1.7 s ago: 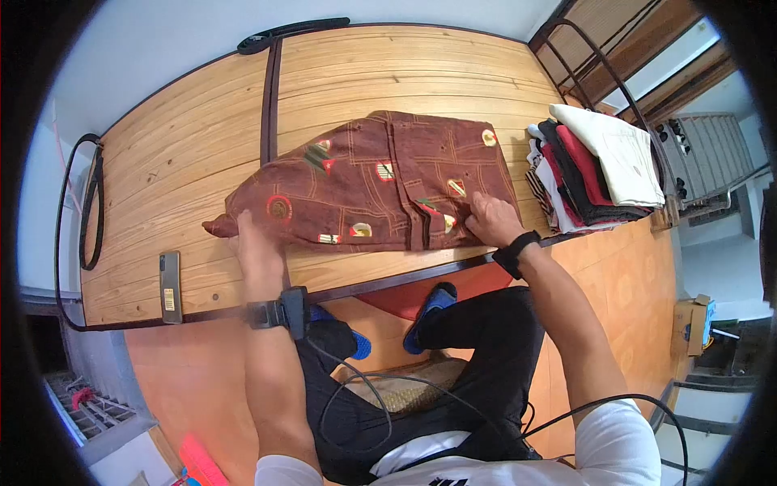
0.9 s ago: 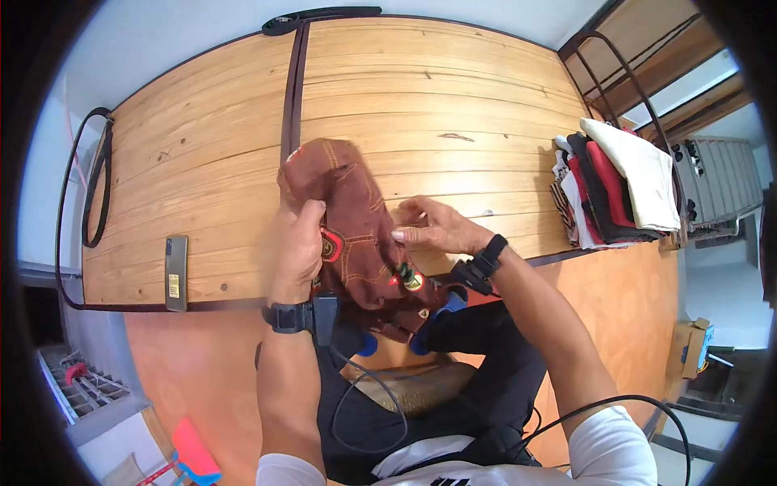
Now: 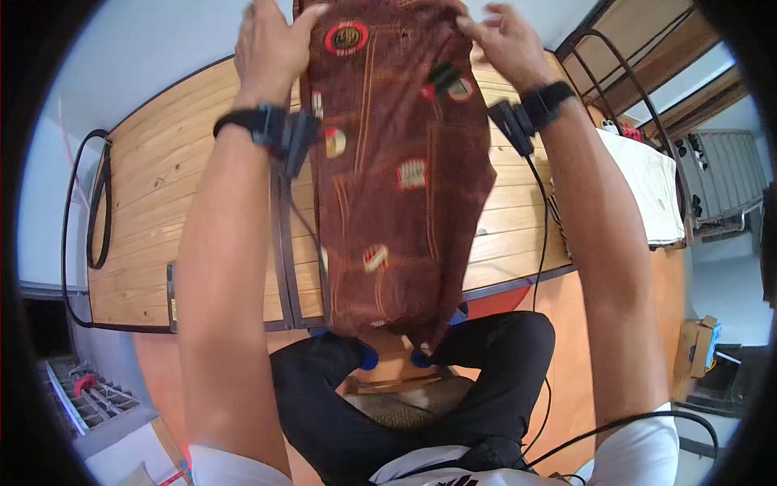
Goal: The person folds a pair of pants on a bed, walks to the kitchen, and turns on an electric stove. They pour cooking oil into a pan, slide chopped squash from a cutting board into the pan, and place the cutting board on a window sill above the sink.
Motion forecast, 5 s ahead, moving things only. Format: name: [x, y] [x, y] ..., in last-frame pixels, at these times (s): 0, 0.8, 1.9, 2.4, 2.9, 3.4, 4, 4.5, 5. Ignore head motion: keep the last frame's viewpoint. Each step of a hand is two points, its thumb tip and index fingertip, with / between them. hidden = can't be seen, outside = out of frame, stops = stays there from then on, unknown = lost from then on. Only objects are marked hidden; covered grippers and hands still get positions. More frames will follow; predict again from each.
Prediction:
brown patterned pants: [395, 164] [387, 185] [393, 182] [379, 184] [390, 192] [388, 188] [386, 178] [388, 175] [395, 165]
left hand: [316, 3]/outside [337, 246]/[326, 243] [353, 237]/[353, 237] [230, 238]/[236, 233] [294, 212]/[276, 197] [347, 169]/[326, 129] [336, 176]/[316, 129] [336, 301]/[330, 229] [328, 298]/[329, 229]
right hand: [460, 19]/[476, 18] [454, 243]/[459, 225] [365, 217]/[368, 225] [549, 181]/[557, 183] [497, 186]/[506, 161] [412, 130]/[427, 105] [467, 156]/[472, 132] [513, 279]/[509, 270] [567, 294]/[566, 284]

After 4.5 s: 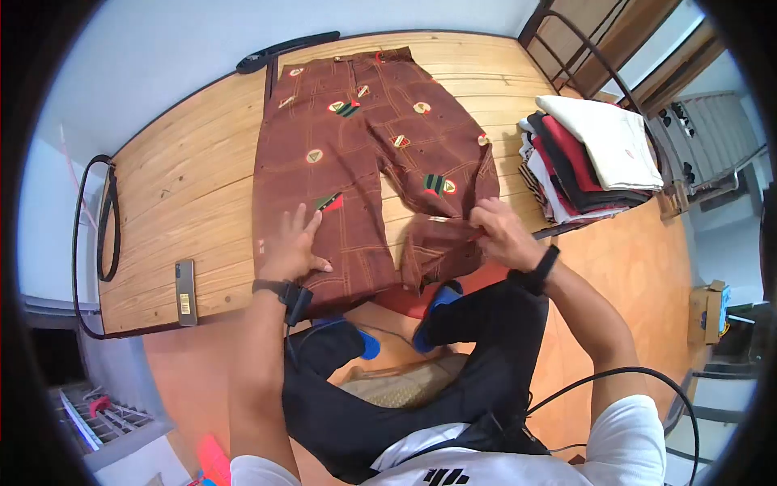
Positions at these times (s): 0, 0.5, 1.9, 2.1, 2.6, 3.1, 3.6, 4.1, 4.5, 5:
left hand: [327, 276]/[318, 213] [320, 275]/[317, 213] [333, 152]/[321, 110] [341, 143]/[322, 105] [431, 178]/[405, 162] [754, 170]/[735, 153] [759, 254]/[751, 243] unknown
right hand: [483, 236]/[477, 226] [547, 252]/[544, 243] [389, 114]/[402, 89] [398, 115]/[408, 91] [620, 359]/[613, 347] unknown

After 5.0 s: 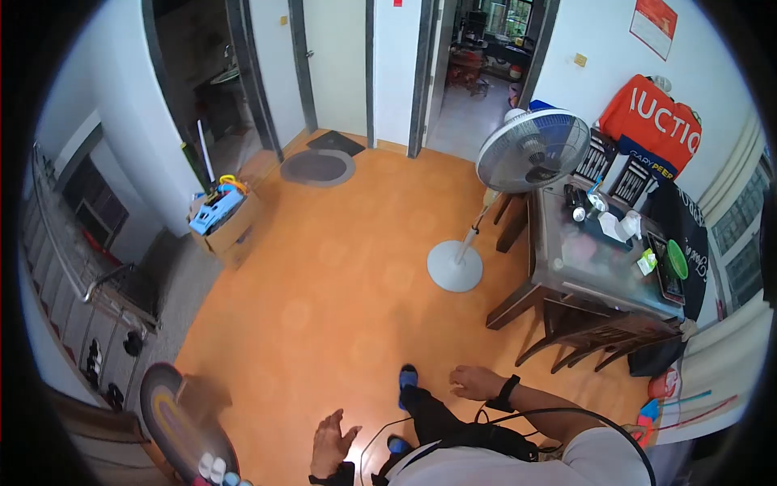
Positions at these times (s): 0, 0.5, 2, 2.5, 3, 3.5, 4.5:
left hand: [359, 428]/[339, 412] [328, 313]/[312, 299] [420, 118]/[423, 115] [444, 100]/[448, 101] [462, 103]/[465, 105] [476, 95]/[479, 97] [476, 75]/[474, 75]
right hand: [453, 392]/[454, 383] [417, 267]/[417, 261] [505, 161]/[517, 170] [491, 204]/[498, 213] [487, 212]/[492, 223] [494, 187]/[490, 186] [578, 61]/[582, 62]

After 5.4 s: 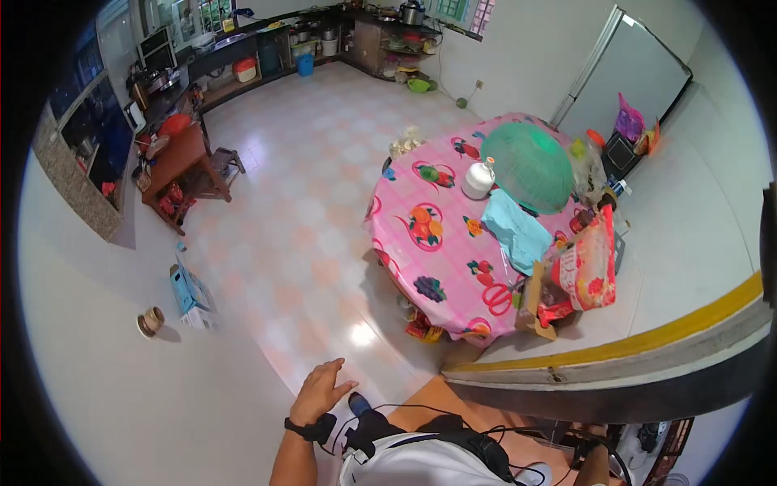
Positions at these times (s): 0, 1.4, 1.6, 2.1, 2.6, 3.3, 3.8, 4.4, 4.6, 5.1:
left hand: [356, 384]/[341, 361] [213, 145]/[207, 143] [225, 118]/[223, 114] [237, 100]/[232, 100] [279, 58]/[278, 57] [321, 41]/[318, 42] [353, 34]/[353, 34] [370, 25]/[368, 26] [366, 24]/[363, 25] [363, 23]/[360, 23]
right hand: [604, 406]/[607, 409] [284, 143]/[287, 139] [289, 129]/[293, 125] [292, 87]/[295, 86] [324, 65]/[328, 65] [360, 56]/[363, 57] [384, 52]/[388, 53] [404, 54]/[407, 56] [405, 40]/[406, 42] [396, 30]/[397, 31]

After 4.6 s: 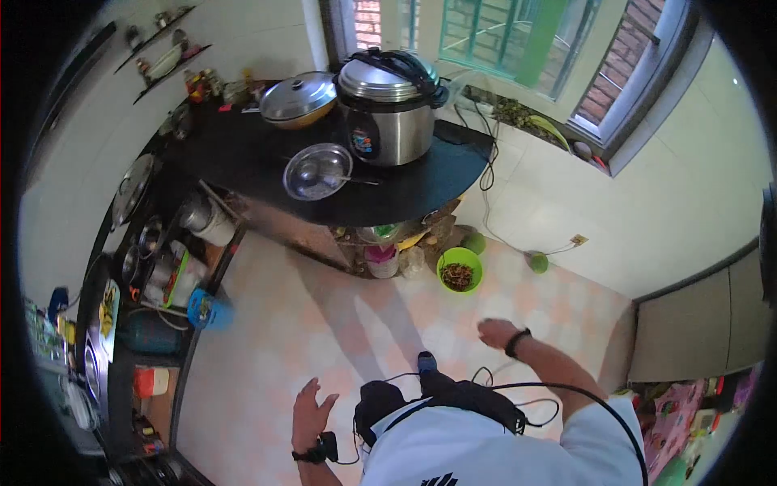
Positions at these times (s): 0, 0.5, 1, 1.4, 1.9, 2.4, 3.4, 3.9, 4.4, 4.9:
left hand: [338, 398]/[316, 381] [281, 321]/[269, 307] [307, 210]/[309, 213] [329, 201]/[333, 206] [398, 188]/[394, 188] [422, 182]/[417, 180] [481, 98]/[474, 91] [478, 100]/[473, 94] [477, 98]/[471, 93] [480, 127]/[472, 124]
right hand: [482, 338]/[484, 332] [405, 261]/[408, 256] [488, 187]/[492, 184] [493, 134]/[495, 133] [504, 162]/[506, 160] [498, 137]/[501, 136] [481, 107]/[487, 106] [481, 109]/[485, 106] [489, 108]/[485, 101] [483, 108]/[479, 99]

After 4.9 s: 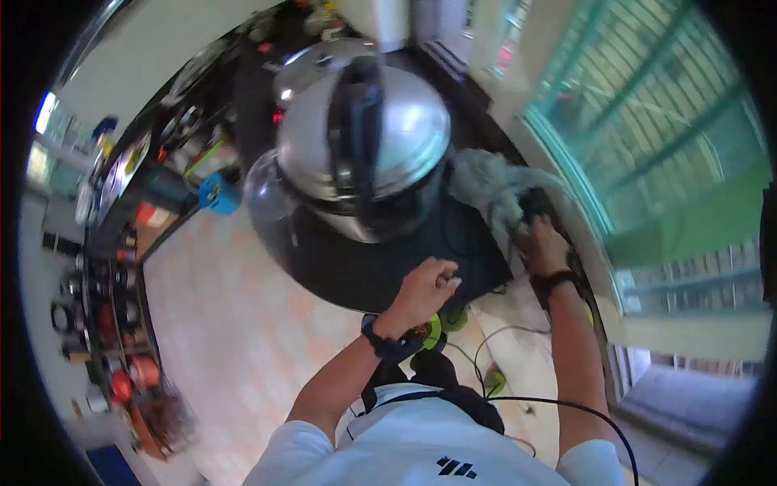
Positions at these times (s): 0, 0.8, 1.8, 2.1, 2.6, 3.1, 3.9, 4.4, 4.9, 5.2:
shallow steel bowl: [281, 182] [281, 182] [281, 182] [281, 180] [286, 195] [284, 201] stops
steel ladle with black handle: [286, 197] [286, 197] [292, 194] [286, 193] [271, 204] [264, 200] stops
steel pan lid with black knob: [318, 63] [318, 63] [318, 63] [318, 63] [318, 63] [318, 63] [316, 56] [213, 34] [222, 89] [247, 81]
left hand: [455, 283]/[453, 268] [213, 321]/[213, 314] [229, 229]/[231, 219] [247, 191]/[253, 181] [262, 212]/[266, 209] [230, 172]/[233, 176] [197, 159]/[200, 162] [212, 120]/[215, 123] [200, 124]/[203, 127] [185, 132]/[188, 134]
right hand: [525, 239]/[532, 222] [312, 290]/[324, 287] [293, 241]/[301, 227] [281, 246]/[288, 233] [254, 233]/[263, 224] [219, 136]/[231, 127] [320, 50]/[334, 46] [207, 31]/[215, 26] [220, 83]/[231, 78] [243, 75]/[254, 70]

